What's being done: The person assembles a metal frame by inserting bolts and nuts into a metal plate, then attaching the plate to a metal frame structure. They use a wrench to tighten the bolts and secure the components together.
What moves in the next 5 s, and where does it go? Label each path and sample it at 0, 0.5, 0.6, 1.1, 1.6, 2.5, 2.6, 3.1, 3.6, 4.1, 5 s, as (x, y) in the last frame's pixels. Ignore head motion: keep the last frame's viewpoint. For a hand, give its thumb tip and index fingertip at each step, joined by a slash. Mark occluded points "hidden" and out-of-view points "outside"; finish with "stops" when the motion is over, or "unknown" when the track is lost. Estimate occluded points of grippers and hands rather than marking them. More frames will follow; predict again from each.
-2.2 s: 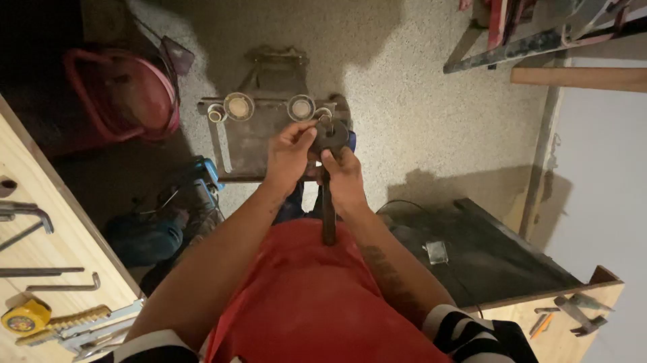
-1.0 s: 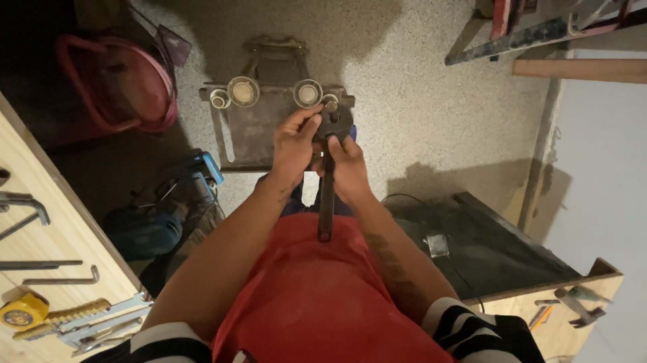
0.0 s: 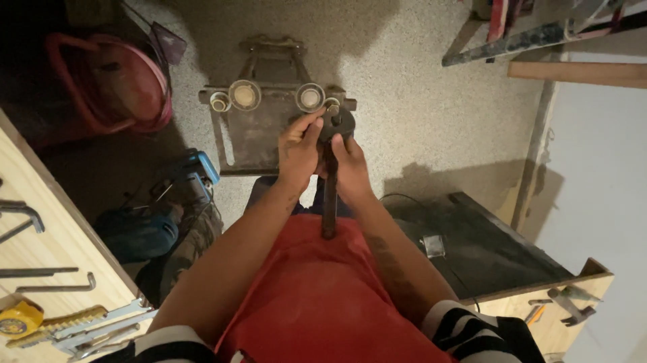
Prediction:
black adjustable wrench: (332, 166) (328, 166) (330, 166) (335, 168) (353, 159) (418, 145) (420, 156) (439, 147) (243, 169) (194, 190) (254, 192)
metal plate and frame with bearings: (271, 127) (271, 127) (271, 127) (271, 127) (276, 131) (269, 132) (270, 131) (275, 128) (237, 151) (232, 153) (242, 152)
left hand: (318, 119)/(322, 108) (316, 121)/(321, 108) (320, 120)/(323, 109) (319, 155)/(314, 139) (324, 180)/(317, 166) (331, 119)/(333, 112) (331, 119)/(334, 119) (330, 118)/(329, 116) (264, 186)/(267, 182) (205, 183)/(194, 192) (266, 193)/(259, 205)
right hand: (338, 134)/(328, 147) (333, 138)/(326, 146) (331, 136)/(322, 146) (337, 132)/(327, 147) (336, 131)/(338, 152) (377, 151)/(402, 148) (386, 162)/(407, 162) (406, 148)/(424, 157) (227, 200)/(226, 178) (217, 119)/(218, 80) (217, 119)/(215, 89)

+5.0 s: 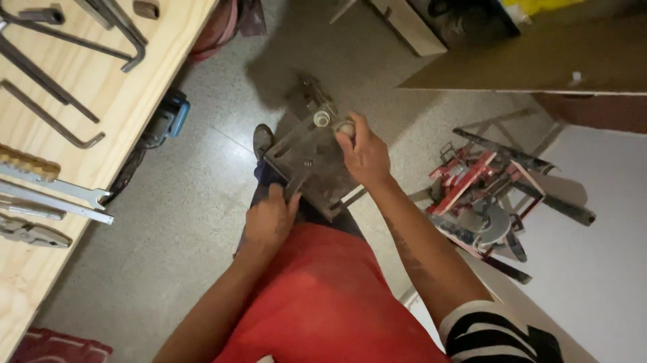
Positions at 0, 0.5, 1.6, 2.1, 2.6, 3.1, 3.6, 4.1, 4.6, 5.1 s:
black adjustable wrench: (289, 190) (260, 207) (247, 120) (254, 137) (259, 107) (261, 103) (263, 136) (286, 167) (252, 180) (242, 188)
left hand: (300, 198)/(280, 201) (263, 223)/(251, 214) (248, 123)/(256, 120) (249, 135)/(255, 133) (254, 110)/(264, 105) (257, 102)/(265, 102) (259, 137)/(261, 134) (291, 180)/(280, 175) (253, 186)/(248, 181) (248, 201)/(238, 194)
right hand: (339, 134)/(350, 116) (324, 127)/(329, 125) (330, 135)/(329, 110) (335, 135)/(332, 109) (334, 135)/(333, 110) (332, 134)/(335, 119) (335, 133)/(335, 118) (330, 125)/(332, 114) (322, 125)/(338, 122) (324, 122)/(332, 123)

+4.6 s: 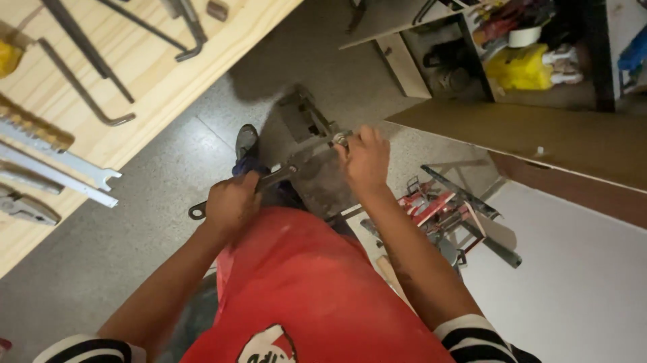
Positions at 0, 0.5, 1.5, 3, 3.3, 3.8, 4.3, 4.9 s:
black adjustable wrench: (258, 185) (247, 190) (241, 199) (295, 80) outside outside outside outside
metal plate and frame with bearings: (321, 173) (327, 176) (320, 176) (323, 176) (326, 167) (336, 172) (343, 177) (351, 185)
left hand: (258, 190)/(254, 185) (248, 204)/(239, 195) (241, 209)/(236, 200) (312, 125)/(308, 64) outside outside outside (335, 150)/(337, 143)
right hand: (336, 147)/(350, 147) (337, 144)/(344, 146) (333, 152)/(347, 146) (336, 141)/(332, 135) (345, 141)/(338, 152) (347, 153)/(341, 142) (362, 213)/(364, 208) (373, 213)/(375, 210)

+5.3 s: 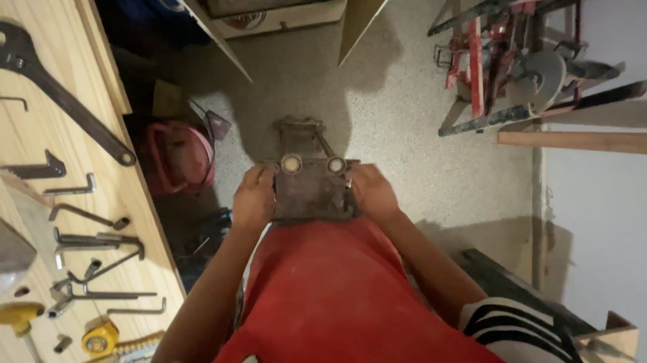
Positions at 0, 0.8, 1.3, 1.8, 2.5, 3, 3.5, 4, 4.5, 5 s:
left hand: (275, 179)/(272, 171) (269, 183)/(270, 168) (280, 171)/(263, 173) (263, 174)/(263, 163) (271, 167)/(274, 183) (274, 174)/(268, 170) (259, 178)/(263, 180) (260, 174)/(259, 177) (278, 173)/(270, 170) (279, 173)/(269, 168)
right hand: (349, 183)/(350, 180) (348, 185)/(362, 170) (342, 179)/(357, 169) (346, 180)/(354, 173) (348, 178)/(352, 175) (350, 179)/(353, 175) (345, 181)/(349, 175) (345, 182)/(358, 170) (346, 186)/(353, 169) (352, 180)/(349, 177)

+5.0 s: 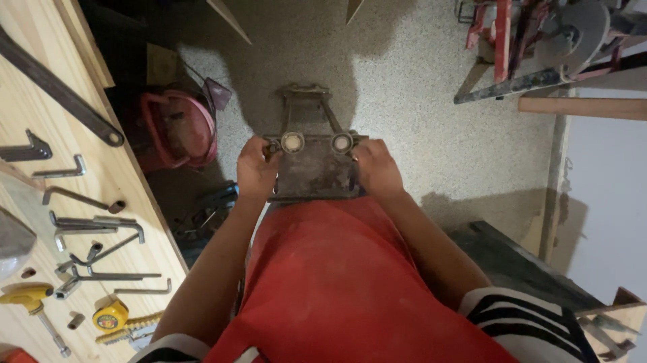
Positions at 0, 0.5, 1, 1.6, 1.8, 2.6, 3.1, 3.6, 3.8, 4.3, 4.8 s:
metal plate and frame with bearings: (316, 163) (317, 163) (314, 163) (313, 163) (314, 163) (315, 160) (314, 160) (314, 164) (312, 165) (318, 160) (333, 159)
left hand: (279, 151)/(268, 147) (281, 153)/(265, 147) (276, 151)/(252, 144) (277, 153)/(264, 145) (277, 148)/(265, 141) (280, 142)/(269, 142) (277, 145)/(263, 138) (282, 149)/(275, 140) (273, 150)/(261, 145) (356, 162)/(360, 161) (363, 151)/(361, 157)
right hand: (358, 157)/(355, 154) (345, 155)/(367, 153) (347, 161)/(363, 165) (350, 156)/(349, 178) (355, 156)/(350, 176) (352, 154)/(347, 170) (354, 154)/(348, 176) (353, 159)/(344, 172) (346, 169)/(348, 168) (349, 160)/(342, 178) (350, 164)/(354, 183)

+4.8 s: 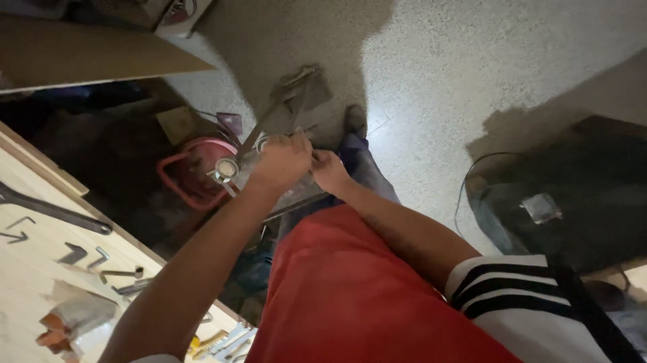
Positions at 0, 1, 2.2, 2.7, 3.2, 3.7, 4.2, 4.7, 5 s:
metal plate and frame with bearings: (275, 166) (288, 167) (290, 167) (295, 166) (295, 166) (296, 166) (297, 161) (299, 166) (291, 167)
left hand: (294, 147)/(293, 156) (296, 153)/(295, 151) (296, 147)/(296, 162) (293, 150)/(293, 147) (297, 151)/(296, 153) (300, 145)/(300, 146) (305, 142)/(306, 139) (298, 149)/(296, 149) (309, 151)/(308, 139)
right hand: (309, 157)/(320, 175) (303, 155)/(320, 173) (301, 155)/(320, 171) (308, 153)/(329, 169) (307, 151)/(328, 170) (307, 148)/(331, 164) (309, 147)/(317, 169) (311, 152)/(328, 169) (295, 159)/(308, 175)

